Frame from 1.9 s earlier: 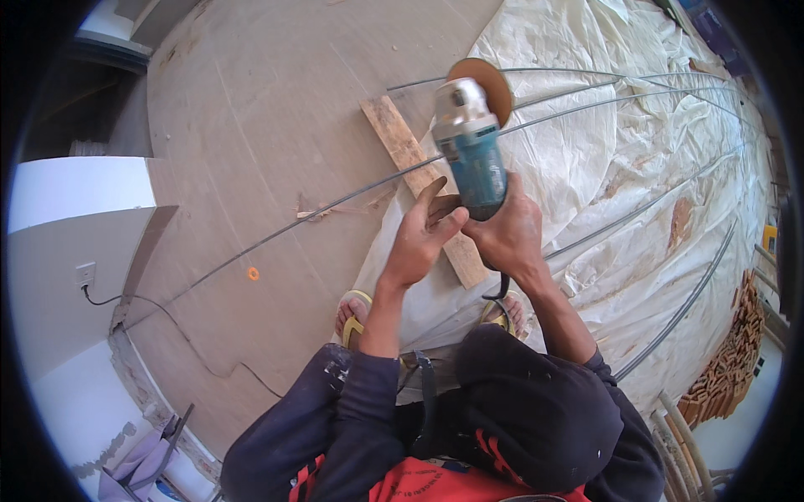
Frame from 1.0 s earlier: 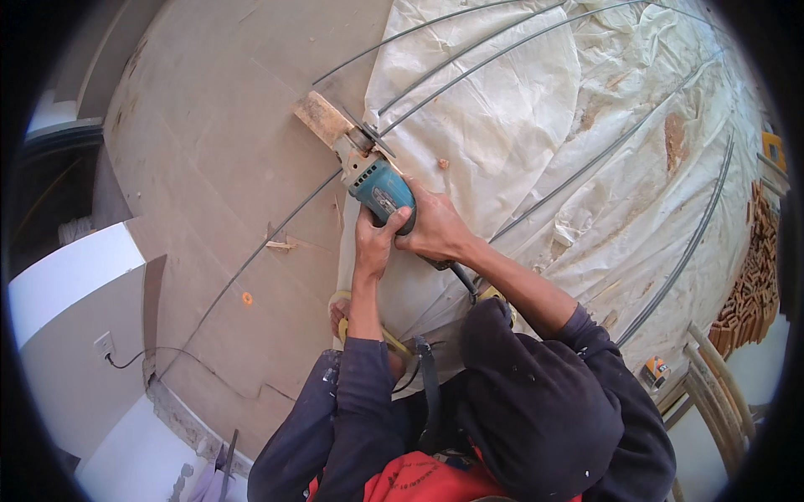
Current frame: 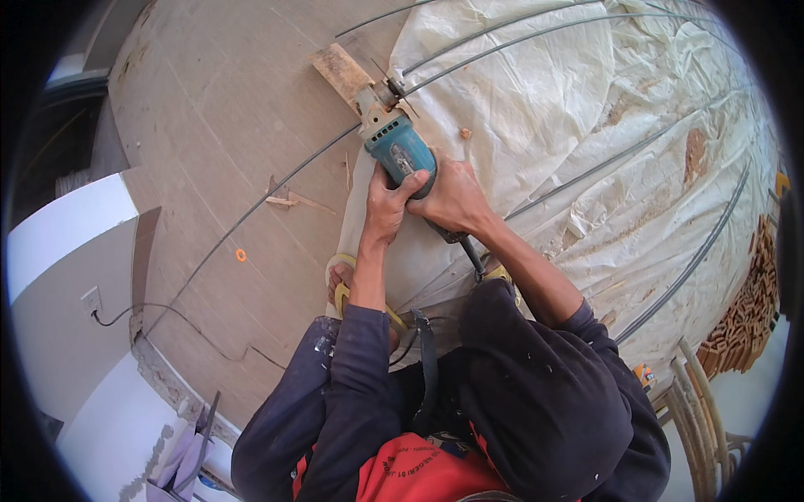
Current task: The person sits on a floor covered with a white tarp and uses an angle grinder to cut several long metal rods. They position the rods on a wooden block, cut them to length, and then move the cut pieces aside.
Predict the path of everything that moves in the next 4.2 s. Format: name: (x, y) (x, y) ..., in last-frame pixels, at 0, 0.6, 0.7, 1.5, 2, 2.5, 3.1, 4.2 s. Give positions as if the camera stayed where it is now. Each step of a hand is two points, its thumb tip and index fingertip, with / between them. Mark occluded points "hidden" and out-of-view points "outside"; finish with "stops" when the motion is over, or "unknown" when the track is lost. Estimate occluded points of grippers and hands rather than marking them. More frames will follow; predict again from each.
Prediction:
left hand: (424, 173)/(407, 147) (420, 173)/(407, 150) (420, 173)/(405, 149) (425, 172)/(410, 146) (419, 175)/(407, 150) (416, 176)/(402, 149) (420, 175)/(402, 145) (317, 143)/(306, 152)

